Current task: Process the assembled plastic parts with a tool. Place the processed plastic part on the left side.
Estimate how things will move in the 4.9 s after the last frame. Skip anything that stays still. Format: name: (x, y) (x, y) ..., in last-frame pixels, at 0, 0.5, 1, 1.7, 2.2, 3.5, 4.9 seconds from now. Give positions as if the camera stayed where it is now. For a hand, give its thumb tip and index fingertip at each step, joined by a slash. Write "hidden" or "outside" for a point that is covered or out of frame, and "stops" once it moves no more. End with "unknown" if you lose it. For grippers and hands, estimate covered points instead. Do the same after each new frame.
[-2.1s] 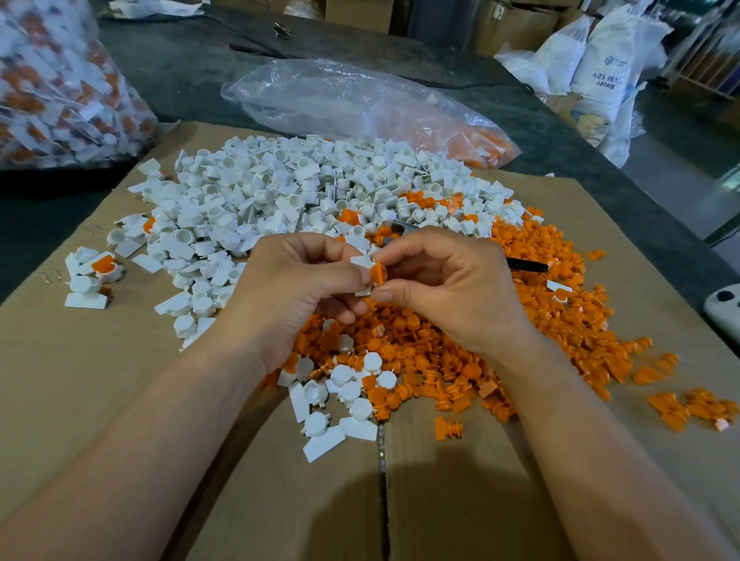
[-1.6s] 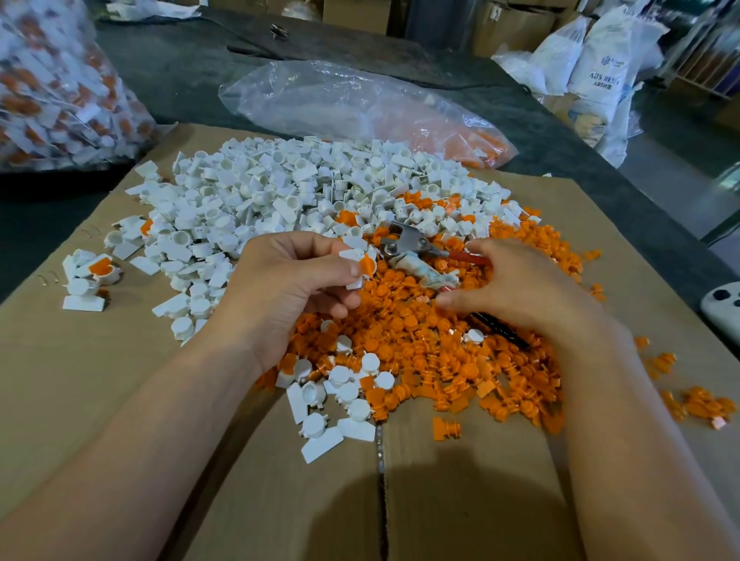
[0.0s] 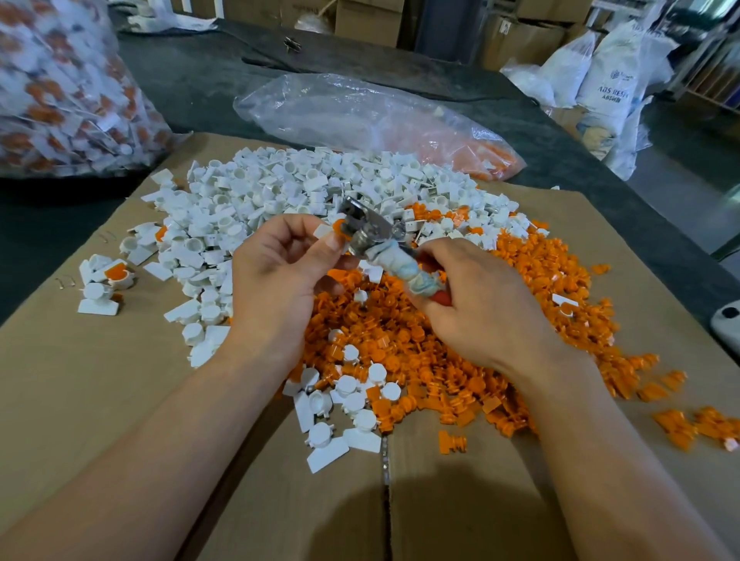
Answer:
pliers with cloth-wrapped red and black handles: (395, 257) (396, 259) (390, 264) (383, 265) (434, 230) (433, 267) (429, 272)
assembled white and orange plastic part: (334, 230) (333, 230) (329, 236) (323, 237) (344, 242) (348, 253) (138, 304)
left hand: (341, 233)/(333, 233) (343, 233)/(336, 234) (335, 239)/(332, 240) (331, 241)/(328, 241) (342, 248)/(343, 241) (340, 255)/(351, 253) (198, 238)/(217, 229)
right hand: (399, 285)/(406, 243) (400, 286)/(412, 271) (394, 297)/(411, 290) (393, 301)/(407, 286) (415, 266)/(444, 261) (414, 298)/(456, 257) (413, 300)/(453, 257)

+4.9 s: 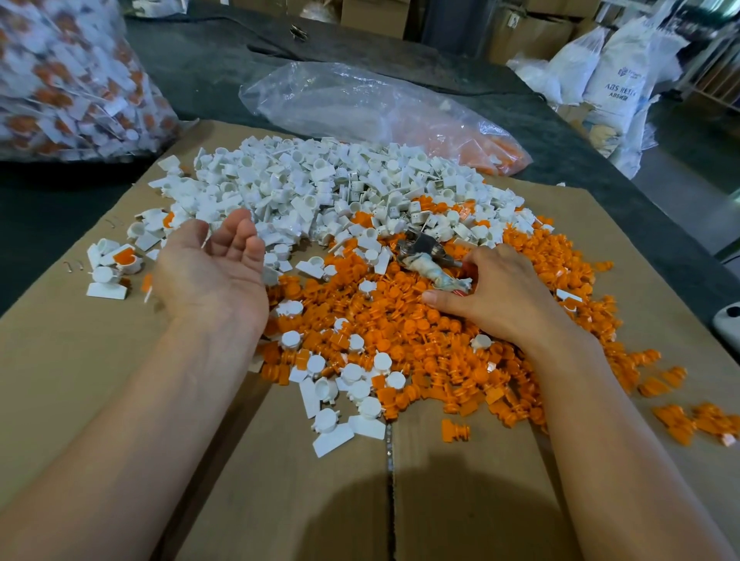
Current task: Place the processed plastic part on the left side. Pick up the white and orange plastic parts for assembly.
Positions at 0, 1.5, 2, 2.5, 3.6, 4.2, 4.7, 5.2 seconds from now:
pliers with cloth-wrapped red and black handles: (435, 264) (534, 291) stops
assembled white and orange plastic part: (148, 288) (165, 331) stops
white plastic part with tab: hidden (336, 243) (362, 261) (376, 265) (383, 264) (380, 260) (371, 262) (374, 260)
small orange plastic insert: hidden hidden (408, 259) (405, 257) (392, 266) (391, 262) (386, 269) (389, 270)
left hand: (207, 225)/(226, 216) (334, 242)/(335, 220) (370, 274)/(370, 249) (380, 276)/(384, 253) (397, 288)/(389, 255) (394, 285)/(391, 250) (379, 272)/(390, 259) (387, 276)/(377, 265)
right hand: (418, 292)/(458, 250) (377, 296)/(365, 288) (411, 257)/(409, 252) (409, 251)/(392, 236) (394, 261)/(399, 266) (392, 265)/(383, 231) (386, 274)/(381, 240) (385, 275)/(384, 229)

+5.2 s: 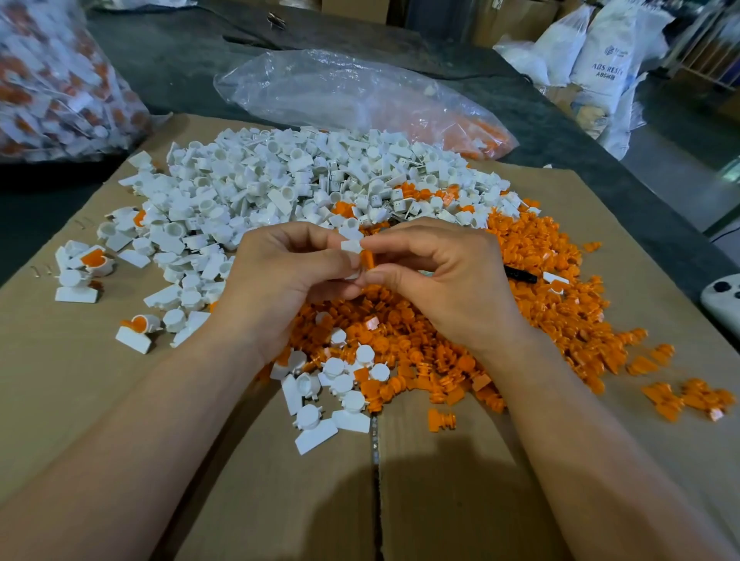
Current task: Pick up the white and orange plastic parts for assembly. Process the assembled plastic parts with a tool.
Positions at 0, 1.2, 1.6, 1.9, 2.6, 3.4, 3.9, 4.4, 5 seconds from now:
pliers with cloth-wrapped red and black handles: (518, 275) (518, 275) (518, 275) (518, 275) (518, 275) (436, 255) (435, 206) (385, 225) (380, 231)
white plastic part with tab: (351, 250) (350, 252) (350, 254) (355, 254) (349, 247) (341, 240) (323, 212) (311, 202) (312, 203)
small orange plastic insert: (368, 259) (364, 257) (364, 263) (368, 263) (360, 254) (352, 243) (336, 212) (325, 201) (326, 202)
left hand: (366, 266)/(356, 255) (361, 268)/(347, 259) (358, 267)/(349, 265) (363, 265)/(354, 263) (355, 259)/(343, 255) (352, 250)/(336, 243) (336, 222)/(321, 217) (325, 208)/(311, 209) (327, 212)/(316, 210)
right hand: (364, 265)/(360, 217) (356, 270)/(357, 219) (360, 271)/(351, 237) (365, 269)/(357, 222) (439, 262)/(457, 221) (452, 280)/(464, 238) (438, 230)/(443, 214) (391, 257)/(393, 213) (383, 257)/(402, 244)

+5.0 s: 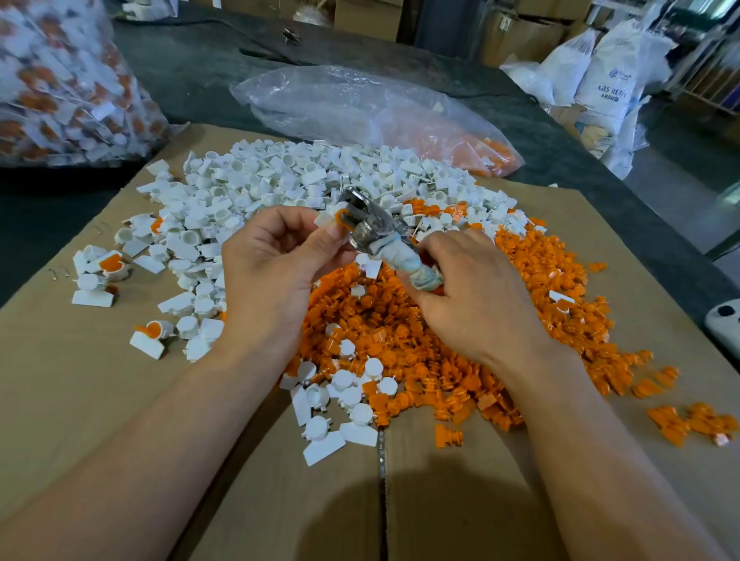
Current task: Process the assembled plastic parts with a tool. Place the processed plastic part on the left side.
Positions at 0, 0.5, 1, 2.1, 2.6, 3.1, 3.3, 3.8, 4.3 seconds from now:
pliers with cloth-wrapped red and black handles: (394, 248) (388, 253) (384, 257) (380, 260) (435, 250) (431, 270) (526, 295) stops
white plastic part with tab: (328, 217) (321, 222) (317, 225) (318, 225) (340, 233) (356, 250) (358, 256) (372, 258) (369, 258)
small orange plastic insert: (342, 217) (336, 225) (333, 228) (332, 227) (352, 232) (357, 247) (360, 248) (374, 249) (374, 250)
left hand: (343, 227)/(331, 225) (335, 226)/(327, 230) (332, 228)/(326, 229) (332, 228)/(324, 228) (349, 238)/(349, 222) (355, 250)/(353, 242) (356, 252)/(359, 248) (362, 250)/(366, 251) (360, 253)/(365, 250)
right hand: (394, 271)/(412, 259) (384, 285)/(404, 278) (386, 292)/(397, 280) (384, 290)/(398, 275) (415, 276)/(458, 253) (408, 294)/(444, 256) (415, 258)/(423, 231) (371, 273)/(373, 238) (367, 276)/(372, 238)

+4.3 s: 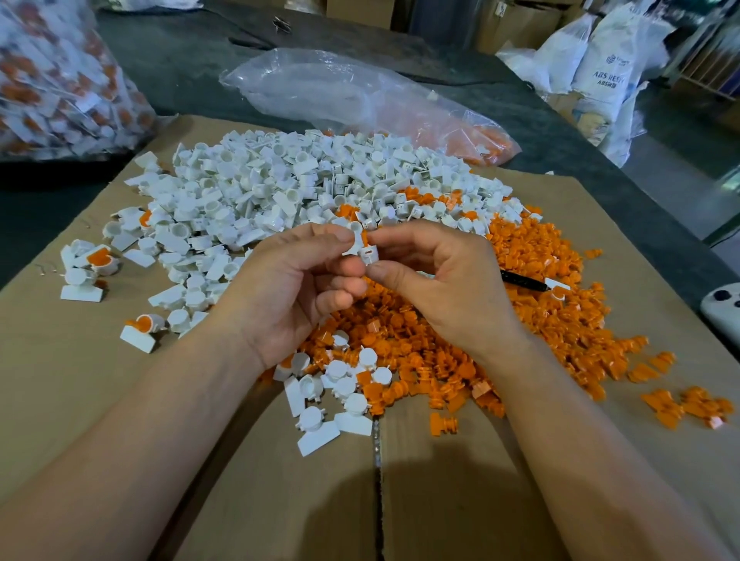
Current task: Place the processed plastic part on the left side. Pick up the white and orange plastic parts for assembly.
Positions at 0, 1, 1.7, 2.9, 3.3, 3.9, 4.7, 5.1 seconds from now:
white plastic part with tab: (361, 246) (360, 247) hidden (120, 289) stops
small orange plastic insert: (365, 238) (367, 247) hidden (137, 290) stops
white plastic part with tab: hidden hidden hidden hidden (352, 242) (364, 243) (372, 254) (368, 259)
small orange plastic insert: hidden hidden hidden hidden hidden (413, 291) (392, 251) (381, 265)
left hand: (352, 242)/(357, 239) (363, 256)/(361, 233) (149, 219)/(168, 221) (270, 240)/(274, 237) (347, 248)/(353, 234) (355, 254)/(370, 229) (371, 282)/(384, 256) (366, 252)/(372, 250)
right hand: (360, 266)/(363, 226) (369, 263)/(366, 230) (394, 237)/(394, 223) (415, 233)/(411, 236) (397, 321)/(391, 298) (407, 285)/(387, 276) (388, 256)/(390, 230) (381, 264)/(378, 249)

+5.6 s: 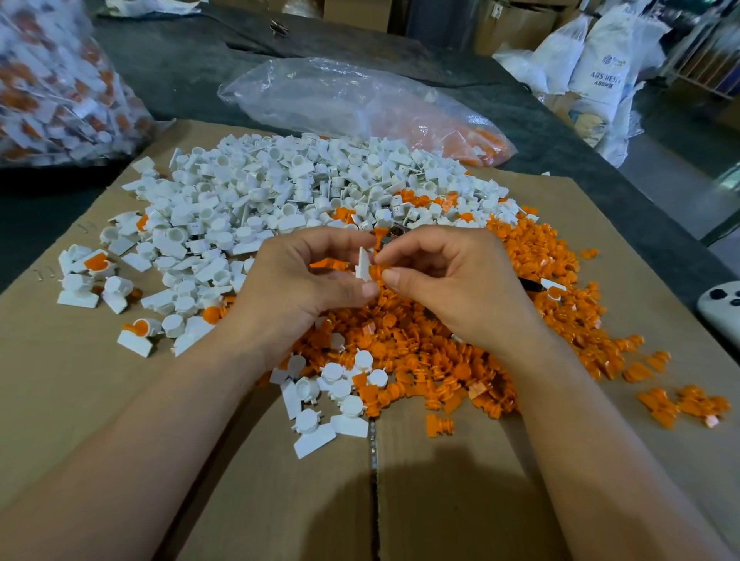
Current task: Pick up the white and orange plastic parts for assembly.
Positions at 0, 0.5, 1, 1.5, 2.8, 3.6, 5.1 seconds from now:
white plastic part with tab: (363, 266) (373, 266) (359, 253) (366, 251) (347, 253) (350, 260) (354, 256)
small orange plastic insert: (377, 272) (387, 265) (374, 259) (382, 253) (363, 262) (363, 269) (368, 265)
left hand: (380, 297)/(379, 243) (383, 282)/(390, 240) (367, 271)/(374, 241) (375, 267)/(370, 261) (355, 258)/(357, 249) (361, 281)/(354, 273) (362, 266)/(359, 262)
right hand: (375, 273)/(371, 259) (377, 264)/(389, 257) (364, 265)/(365, 254) (372, 258)/(381, 249) (353, 275)/(352, 230) (356, 284)/(355, 233) (354, 284)/(371, 229)

